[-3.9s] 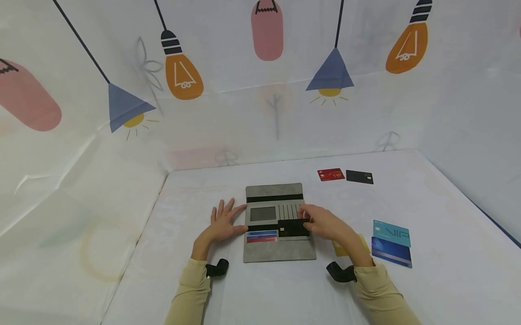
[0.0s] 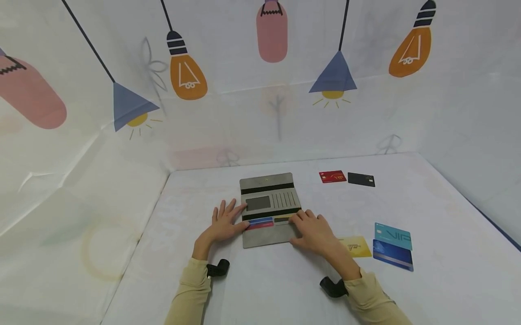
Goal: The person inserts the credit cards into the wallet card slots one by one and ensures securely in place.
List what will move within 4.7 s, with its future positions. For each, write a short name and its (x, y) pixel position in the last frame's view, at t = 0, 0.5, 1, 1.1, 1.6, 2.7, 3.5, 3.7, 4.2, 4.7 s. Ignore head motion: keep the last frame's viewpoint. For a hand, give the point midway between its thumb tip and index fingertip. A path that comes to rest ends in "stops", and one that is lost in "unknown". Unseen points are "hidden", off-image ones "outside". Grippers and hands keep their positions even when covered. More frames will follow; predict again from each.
gold card: (354, 246) (354, 246) (354, 246) (351, 243) (351, 236) (331, 222) (322, 211) (318, 207) (303, 202) (293, 207)
right hand: (292, 236) (310, 234) (338, 244) (345, 244) (352, 241) (335, 223) (330, 214) (324, 210) (310, 205) (298, 209)

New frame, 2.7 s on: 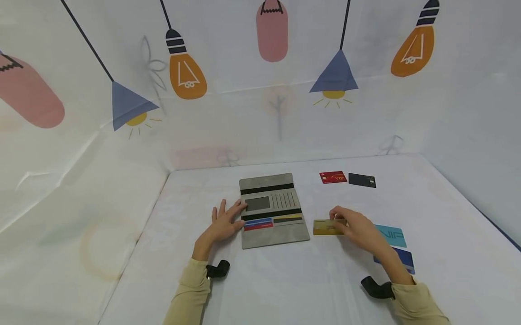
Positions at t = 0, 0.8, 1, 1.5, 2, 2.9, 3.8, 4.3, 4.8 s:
gold card: (328, 227) (322, 217) (318, 213) (303, 208) (293, 213) (286, 218) stops
right hand: (335, 225) (330, 215) (324, 211) (310, 206) (297, 210) (292, 217) (288, 227) stops

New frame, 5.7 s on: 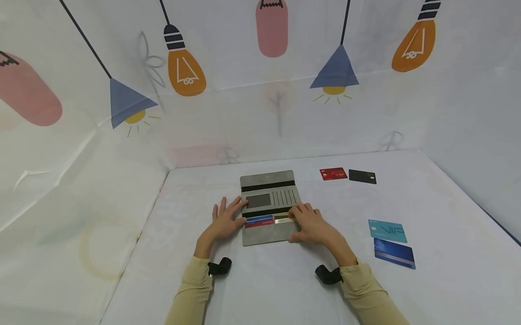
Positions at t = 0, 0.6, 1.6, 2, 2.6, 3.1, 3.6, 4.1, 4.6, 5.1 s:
red VIP card: (333, 173) (333, 173) (333, 173) (333, 173) (333, 173) (330, 175) (327, 181) (324, 187) (323, 189) (319, 187)
black chip card: (362, 176) (362, 176) (362, 176) (362, 176) (362, 176) (362, 176) (363, 179) (362, 187) (362, 190) (355, 189)
right hand: (291, 232) (291, 232) (287, 230) (295, 224) (327, 185) (336, 178) (336, 182) (335, 190) (334, 192) (326, 188)

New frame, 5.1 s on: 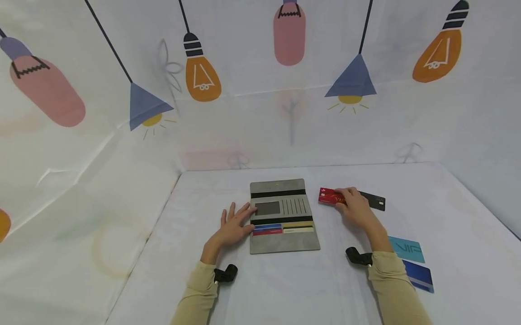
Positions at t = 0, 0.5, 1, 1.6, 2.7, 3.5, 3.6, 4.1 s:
red VIP card: (332, 197) (315, 197) (301, 201) (294, 206) (283, 206) (280, 207) stops
right hand: (339, 199) (322, 199) (307, 202) (299, 206) (286, 208) (293, 207) stops

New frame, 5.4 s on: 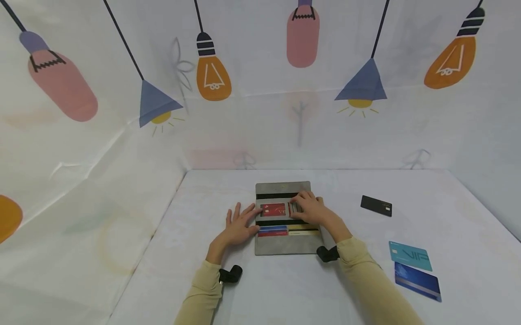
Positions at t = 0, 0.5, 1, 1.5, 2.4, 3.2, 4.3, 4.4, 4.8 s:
black chip card: (376, 206) (376, 206) (376, 205) (376, 206) (371, 206) (358, 206) (334, 201) (330, 203) (317, 205)
right hand: (292, 210) (326, 205) (378, 207) (389, 211) (381, 210) (368, 209) (341, 205) (338, 206) (322, 208)

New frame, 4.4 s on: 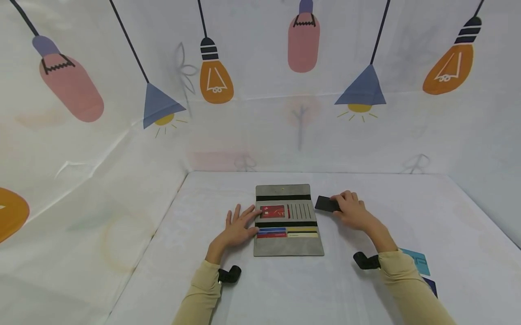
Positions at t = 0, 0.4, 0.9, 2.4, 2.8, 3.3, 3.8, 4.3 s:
black chip card: (329, 205) (316, 206) (306, 211) (302, 212) (302, 212) (301, 210) (299, 210) (296, 210)
right hand: (336, 208) (321, 210) (310, 216) (314, 212) (316, 215) (313, 212) (307, 211) (300, 211)

